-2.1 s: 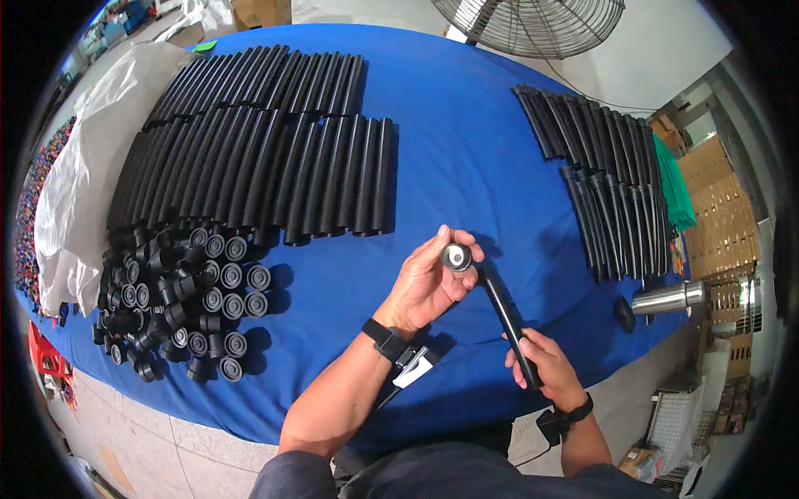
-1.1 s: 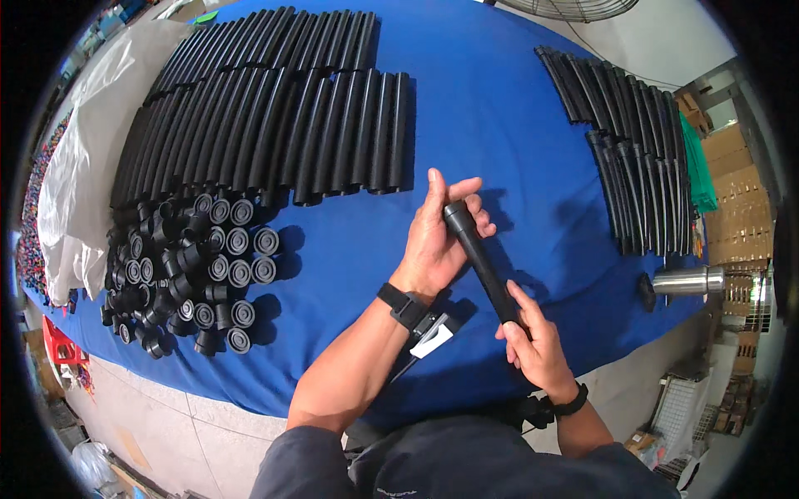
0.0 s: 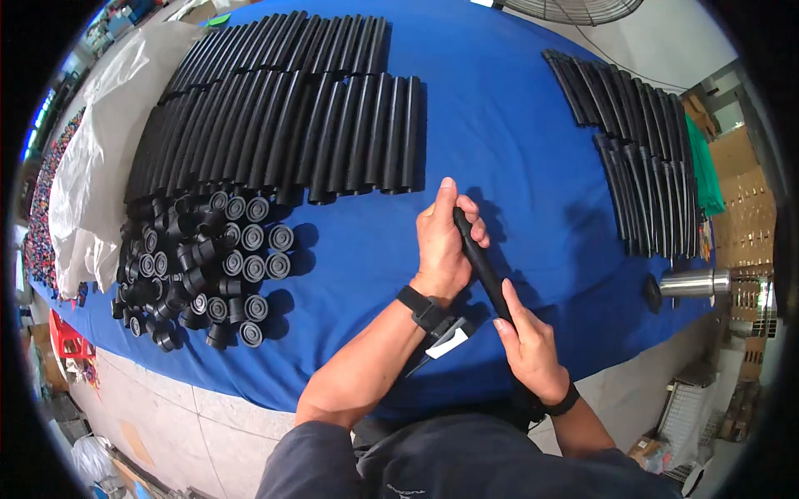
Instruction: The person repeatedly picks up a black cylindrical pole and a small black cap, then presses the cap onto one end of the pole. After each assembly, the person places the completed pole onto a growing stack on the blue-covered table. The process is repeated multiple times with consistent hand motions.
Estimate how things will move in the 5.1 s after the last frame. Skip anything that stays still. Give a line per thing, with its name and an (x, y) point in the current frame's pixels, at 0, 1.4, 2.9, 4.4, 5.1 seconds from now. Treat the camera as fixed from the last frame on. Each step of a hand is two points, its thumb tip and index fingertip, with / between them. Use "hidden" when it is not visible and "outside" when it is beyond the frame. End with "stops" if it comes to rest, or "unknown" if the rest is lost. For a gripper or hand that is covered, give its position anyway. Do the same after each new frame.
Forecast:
black cylindrical pole: (487, 274) (498, 288) (505, 295) (501, 280) (522, 260)
small black cap: (459, 218) (464, 229) (469, 220) (473, 212) (480, 194)
left hand: (442, 180)/(465, 211) (420, 170)/(478, 187) (457, 170)/(483, 191) (463, 174)/(485, 192) (506, 204)/(497, 196)
right hand: (502, 322)/(508, 280) (506, 334)/(514, 287) (519, 335)/(498, 315) (501, 335)/(501, 307) (537, 303)/(550, 274)

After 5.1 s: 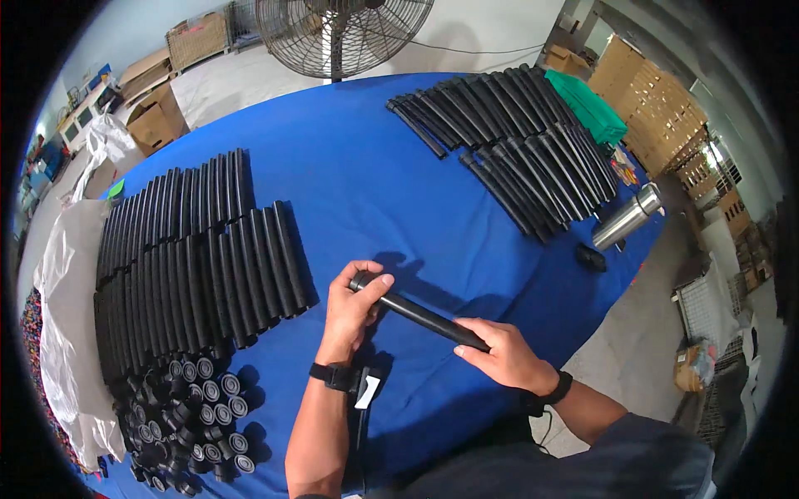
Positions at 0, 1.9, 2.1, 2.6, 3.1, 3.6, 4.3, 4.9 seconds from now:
black cylindrical pole: (424, 317) (407, 310) (434, 287) (421, 305) (435, 309) (434, 317) (548, 169) (554, 168)
small black cap: (361, 282) (390, 272) (355, 268) (368, 262) (371, 285) (373, 289) (525, 136) (535, 138)
left hand: (389, 277)/(380, 274) (373, 267)/(386, 248) (336, 262)/(352, 245) (337, 261)/(361, 243) (393, 276)/(389, 271) (385, 280)/(384, 279) (392, 280)/(395, 267) (388, 284)/(394, 275)
right hand: (457, 345)/(454, 315) (416, 349)/(415, 316) (477, 314)/(481, 283) (452, 344)/(451, 327) (467, 331)/(474, 308) (462, 343)/(467, 327) (563, 198)/(571, 190) (565, 188)/(573, 182)

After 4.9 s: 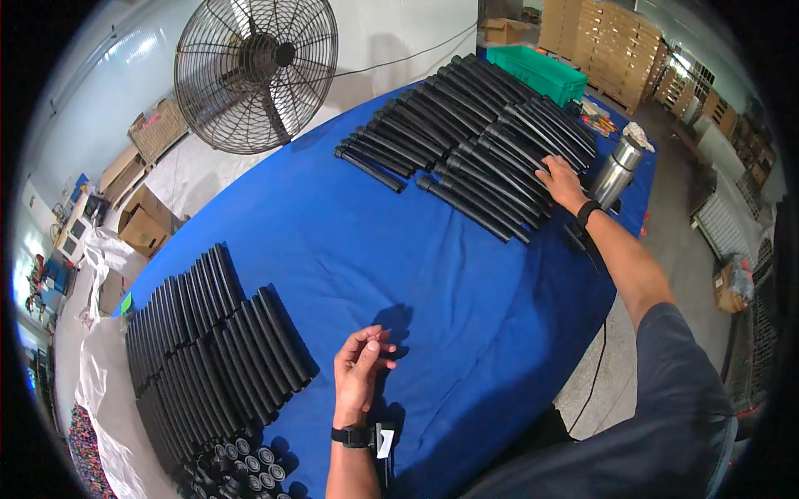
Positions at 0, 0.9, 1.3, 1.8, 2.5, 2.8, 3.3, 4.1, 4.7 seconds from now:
black cylindrical pole: (286, 334) (286, 334) (286, 334) (282, 328) (355, 322) (414, 319) (413, 317) (415, 314) (410, 327)
small black cap: (266, 455) (266, 455) (266, 455) (266, 455) (266, 455) (266, 455) (293, 418) (350, 338) hidden
left hand: (375, 341)/(380, 329) (383, 334)/(389, 324) (379, 336)/(384, 327) (324, 361)/(301, 342) (389, 346)/(356, 326) (366, 407)/(352, 400) (273, 448)/(260, 440) (332, 337)/(342, 323) (363, 320)/(369, 308)
right hand: (538, 171)/(545, 162) (522, 174)/(516, 170) (420, 266)/(405, 270) (411, 278)/(400, 284) (397, 304)/(389, 314) (400, 308)/(392, 311) (398, 309)/(387, 309) (401, 305)/(392, 306) (408, 327)/(394, 315)

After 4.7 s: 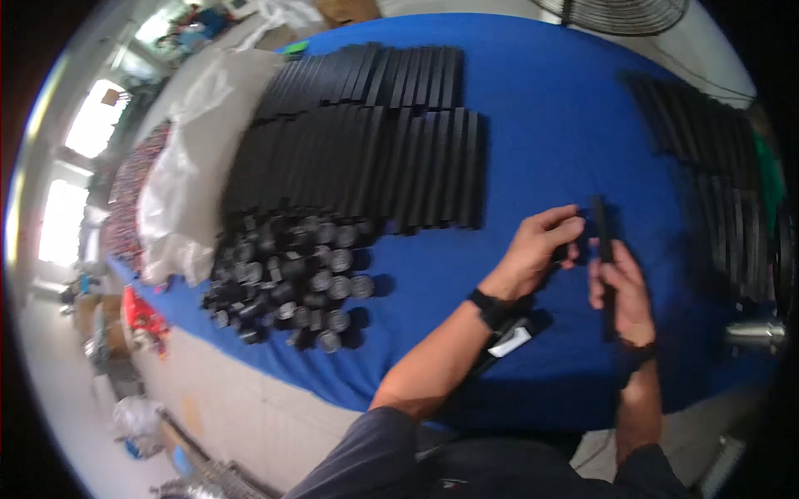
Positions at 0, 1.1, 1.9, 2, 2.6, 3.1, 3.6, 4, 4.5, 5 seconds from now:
black cylindrical pole: (605, 266) (603, 314) (642, 290) (632, 294) (616, 301) (631, 313) (617, 324) (615, 327) (625, 311) (586, 310)
small black cap: hidden (567, 314) (577, 309) (576, 310) (573, 314) (580, 249) (577, 251) (576, 250) (568, 248) (566, 250)
left hand: (578, 222)/(582, 216) (585, 328)/(622, 303) (607, 303)/(630, 272) (606, 308)/(631, 270) (605, 319)/(629, 293) (571, 223)/(586, 219) (567, 217)/(589, 231) (562, 210)/(589, 234) (547, 201)/(579, 238) (537, 199)/(583, 249)
right hand: (602, 264)/(595, 242) (608, 335)/(623, 300) (669, 301)/(653, 295) (659, 302)/(641, 297) (642, 293)/(620, 290) (645, 322)/(630, 307) (616, 342)/(614, 333) (613, 344)/(612, 335) (614, 355)/(624, 335) (590, 363)/(607, 338)

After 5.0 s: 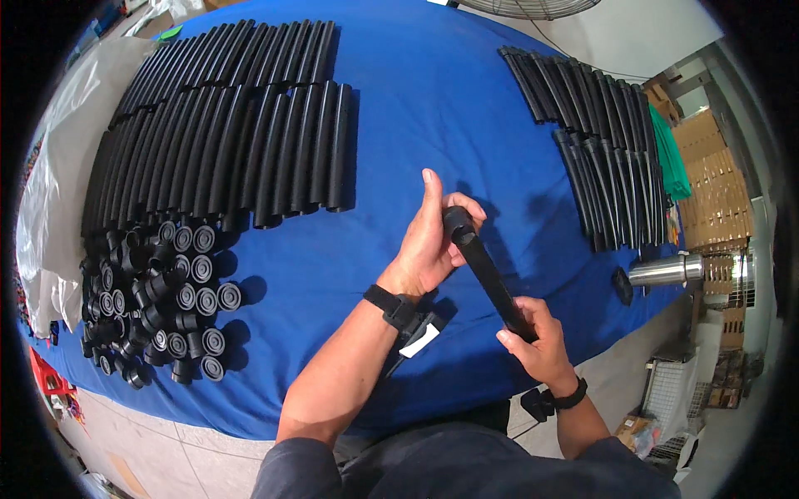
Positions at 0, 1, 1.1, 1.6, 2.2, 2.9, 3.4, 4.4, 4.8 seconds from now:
black cylindrical pole: (492, 281) (460, 271) (460, 271) (465, 268) (460, 280) (480, 281) (477, 293) (471, 279) (474, 290)
small black cap: (457, 221) (428, 209) (427, 209) (428, 211) (426, 216) (436, 207) (439, 214) stops
left hand: (419, 170)/(475, 218) (402, 169)/(434, 201) (401, 170)/(434, 201) (379, 165)/(440, 174) (397, 169)/(434, 200) (420, 162)/(448, 183) stops
right hand: (501, 333)/(513, 305) (473, 319)/(479, 275) (472, 319)/(478, 276) (478, 316)/(486, 273) (475, 333)/(466, 292) (512, 310)/(492, 290) (499, 336)/(468, 316) (489, 338)/(470, 311) (500, 333)/(469, 316)

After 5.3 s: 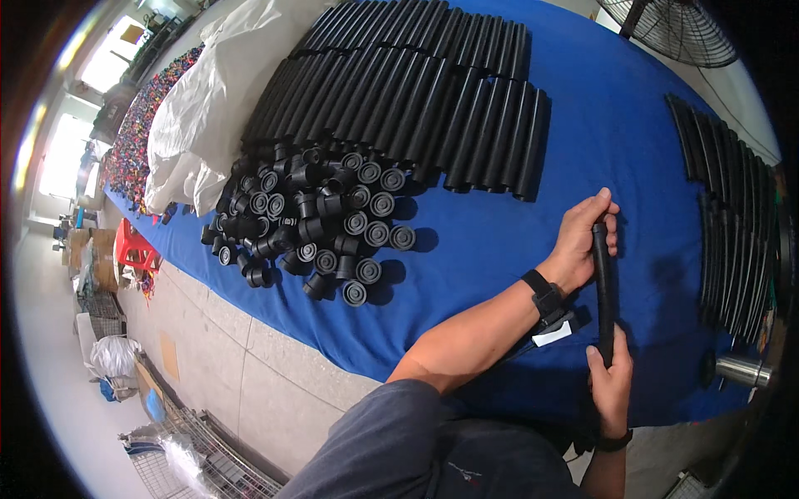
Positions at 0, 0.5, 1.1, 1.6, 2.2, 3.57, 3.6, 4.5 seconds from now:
black cylindrical pole: (605, 299) (604, 300) (602, 309) (593, 299) (593, 311) (600, 293) (610, 289) (717, 253)
small black cap: (598, 230) (595, 230) (587, 230) (579, 229) (583, 230) (587, 230) (599, 229) (717, 209)
left hand: (603, 187)/(613, 211) (596, 186)/(608, 212) (588, 187)/(597, 207) (583, 187)/(593, 206) (587, 189)/(595, 206) (575, 182)/(601, 194) (572, 180)/(604, 192) (599, 193)/(618, 209)
right hand: (590, 353)/(597, 327) (595, 347)/(613, 318) (608, 348)/(597, 339) (584, 354)/(593, 330) (592, 349)/(578, 333) (608, 339)/(615, 324) (614, 337)/(622, 321) (711, 276)/(721, 272)

